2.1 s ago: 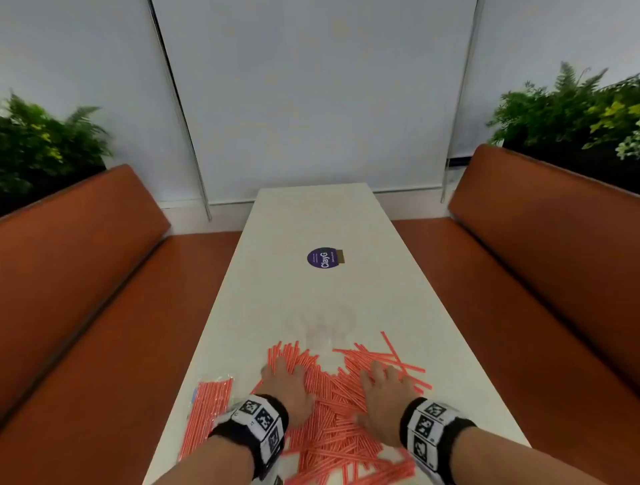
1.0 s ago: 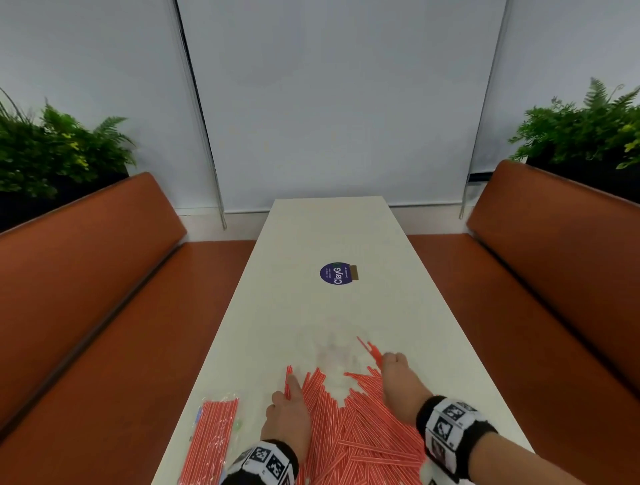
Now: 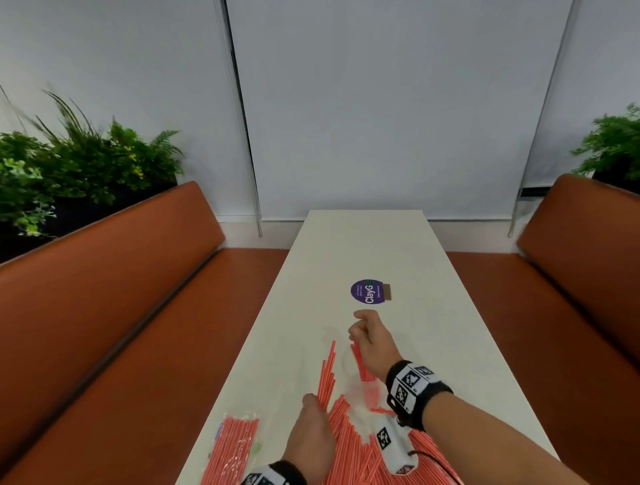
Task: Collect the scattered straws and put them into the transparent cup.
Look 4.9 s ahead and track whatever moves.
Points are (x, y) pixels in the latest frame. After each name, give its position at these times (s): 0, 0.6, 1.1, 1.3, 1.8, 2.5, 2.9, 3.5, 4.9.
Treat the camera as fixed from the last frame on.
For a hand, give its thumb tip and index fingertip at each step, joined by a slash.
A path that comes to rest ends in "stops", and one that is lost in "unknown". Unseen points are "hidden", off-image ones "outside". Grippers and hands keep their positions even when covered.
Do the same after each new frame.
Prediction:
small bunch of red straws: (323, 393) (364, 316) (377, 360) (378, 361) hidden hidden hidden hidden hidden
small bunch of red straws: hidden hidden hidden hidden hidden (397, 429) (394, 379) (373, 322) hidden
small bunch of red straws: hidden hidden hidden hidden hidden (335, 422) (336, 421) (330, 413) (378, 351)
left hand: (323, 414)/(327, 415) (369, 325)/(370, 325) (385, 345)/(366, 317) (378, 357)/(355, 320) (345, 449)/(319, 421) (331, 445)/(329, 423) (331, 448)/(328, 423) (334, 425)/(332, 425) (377, 342)/(381, 314)
right hand: (358, 329)/(354, 319) (412, 443)/(423, 422) (415, 444)/(412, 461) outside (415, 458)/(406, 429) (416, 454)/(401, 426) (388, 380)/(389, 383) (365, 324)/(362, 316) (371, 384)/(375, 348)

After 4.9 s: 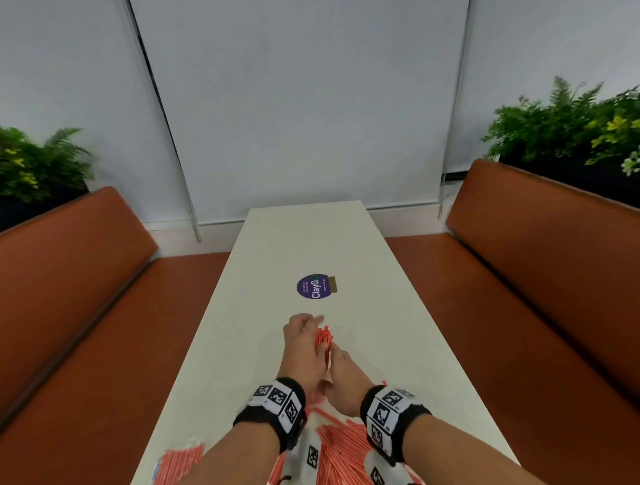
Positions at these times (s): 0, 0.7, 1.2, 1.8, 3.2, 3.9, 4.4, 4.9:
small bunch of red straws: hidden hidden hidden hidden (356, 383) (310, 333) hidden hidden
small bunch of red straws: hidden hidden hidden hidden (288, 441) (269, 396) (292, 289) (316, 318)
large bunch of loose red straws: (342, 452) (328, 476) (323, 467) (334, 473) (328, 457) stops
left hand: (321, 340)/(323, 310) (332, 477)/(287, 429) (319, 484)/(292, 438) (315, 460)/(286, 445) (289, 453)/(295, 448) (274, 398)/(278, 395) (297, 290)/(299, 286) (320, 320)/(314, 283)
right hand: (318, 383)/(320, 346) outside/(361, 427) (337, 463)/(339, 418) outside (360, 407)/(353, 407) (309, 334)/(301, 314) (300, 369)/(328, 318) (307, 365)/(313, 327)

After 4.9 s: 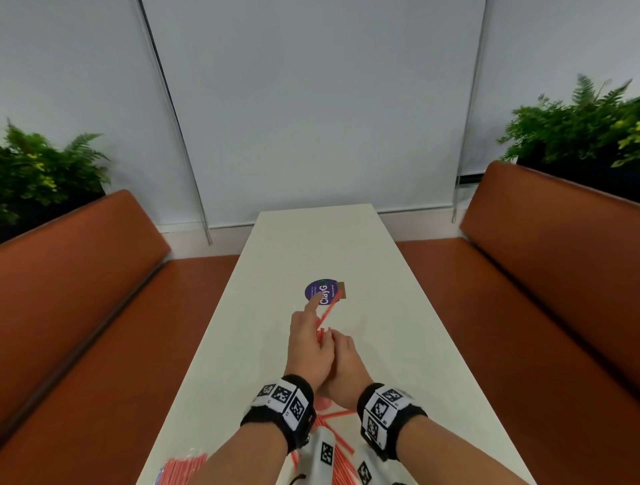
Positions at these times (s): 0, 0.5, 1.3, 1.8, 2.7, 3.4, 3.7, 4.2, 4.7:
large bunch of loose red straws: (339, 459) (339, 459) (339, 459) (339, 459) (323, 474) outside outside (320, 477) (314, 480)
left hand: (326, 329)/(321, 290) (340, 321)/(336, 327) (326, 332)/(330, 320) (327, 473)/(282, 423) outside/(292, 452) outside outside outside outside
right hand: (312, 376)/(319, 336) (311, 380)/(315, 333) (305, 392)/(311, 337) outside/(379, 437) (332, 462)/(336, 392) outside outside outside/(353, 482) outside

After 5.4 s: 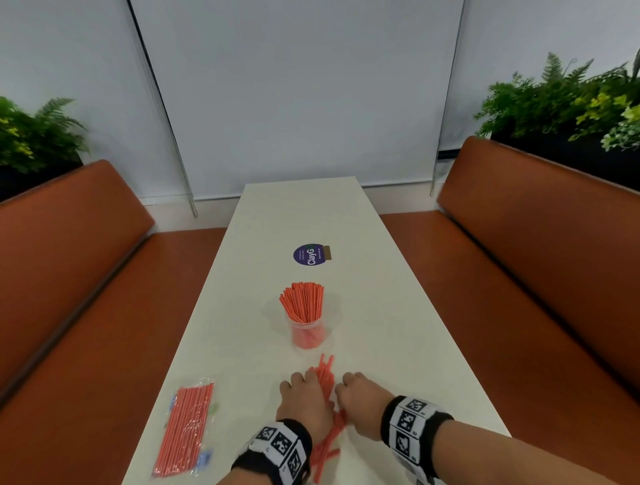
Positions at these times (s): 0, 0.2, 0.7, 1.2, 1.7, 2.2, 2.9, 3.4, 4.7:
large bunch of loose red straws: (326, 405) (330, 403) (318, 384) (304, 330) (297, 260) (308, 291) (312, 304) (313, 306) (304, 311)
left hand: (327, 399)/(313, 369) (340, 421)/(312, 379) (311, 402)/(308, 384) (312, 333)/(317, 314) (304, 266)/(298, 250) (317, 274)/(304, 243) (297, 275)/(299, 257) (312, 282)/(306, 270) (297, 342)/(270, 312)
right hand: (356, 405)/(354, 403) (339, 392)/(333, 384) (353, 392)/(352, 369) (315, 359)/(333, 317) (294, 328)/(312, 283) (297, 327)/(306, 295) (301, 329)/(313, 294) (301, 334)/(313, 292) (315, 365)/(338, 327)

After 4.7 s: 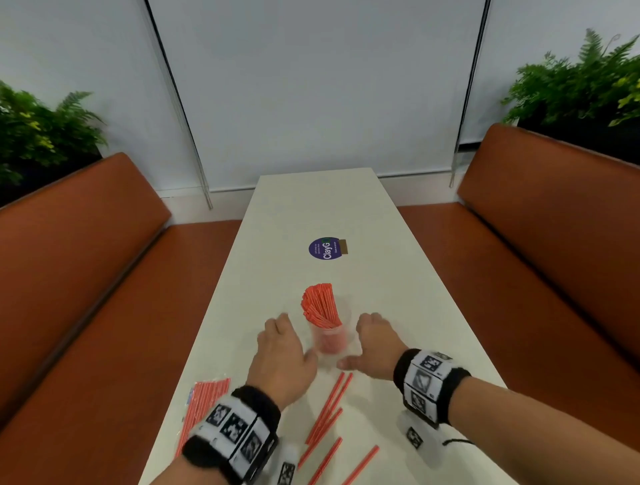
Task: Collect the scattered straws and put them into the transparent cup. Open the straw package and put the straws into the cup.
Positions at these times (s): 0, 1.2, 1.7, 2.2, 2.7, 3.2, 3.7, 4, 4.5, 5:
large bunch of loose red straws: (321, 308) (321, 308) (321, 308) (321, 302) (323, 305) (311, 302) (313, 308) (313, 313) stops
thin bunch of red straws: (326, 420) (328, 428) (351, 268) (343, 245) hidden hidden hidden hidden hidden hidden
left hand: (316, 342)/(287, 310) (325, 429)/(322, 420) (349, 342)/(298, 300) (348, 325)/(293, 282) (347, 335)/(311, 284) (325, 306)/(317, 294) (341, 328)/(292, 284) (346, 368)/(312, 311) (346, 338)/(326, 304) (352, 354)/(316, 303)
right hand: (334, 365)/(358, 325) (350, 425)/(348, 414) (354, 280)/(349, 285) (338, 246)/(332, 249) (334, 293)/(328, 274) (306, 308)/(302, 278) (311, 308)/(309, 281) (303, 330)/(298, 293) (313, 309)/(303, 294) (307, 325)/(303, 290)

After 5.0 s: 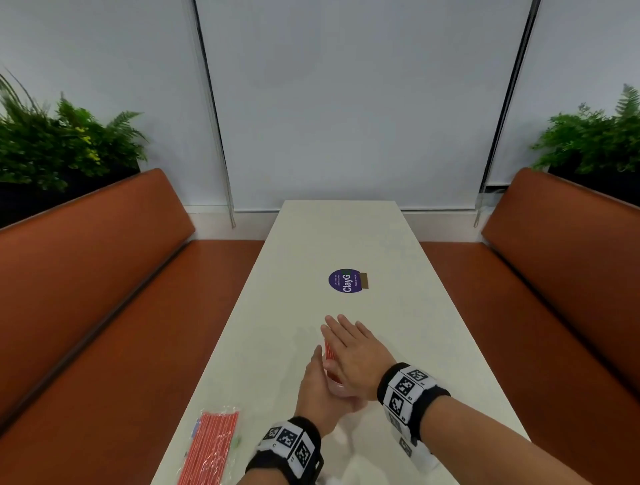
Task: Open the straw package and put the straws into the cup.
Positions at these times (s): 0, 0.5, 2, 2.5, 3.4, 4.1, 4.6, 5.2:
clear plastic straw package: (210, 447) (222, 427) (310, 446) (316, 453) (349, 457) outside hidden hidden
large bunch of loose red straws: (333, 355) (343, 363) (343, 363) (343, 363) (343, 363) (345, 358) (339, 348) (331, 354)
neat bundle of red straws: hidden (225, 427) (308, 426) (313, 424) (371, 387) (373, 330) (339, 346) hidden
left hand: (372, 405)/(336, 342) (233, 427)/(205, 421) (312, 450)/(319, 396) (324, 451)/(317, 400) (346, 482)/(339, 475) (366, 389)/(311, 328) (346, 329)/(364, 341) (368, 375)/(349, 346)
right hand: (326, 367)/(324, 326) (295, 422)/(296, 410) (306, 422)/(306, 436) (305, 430)/(304, 459) (371, 350)/(363, 374) (372, 309)/(366, 320) (341, 341)/(332, 313) (335, 352)/(321, 327)

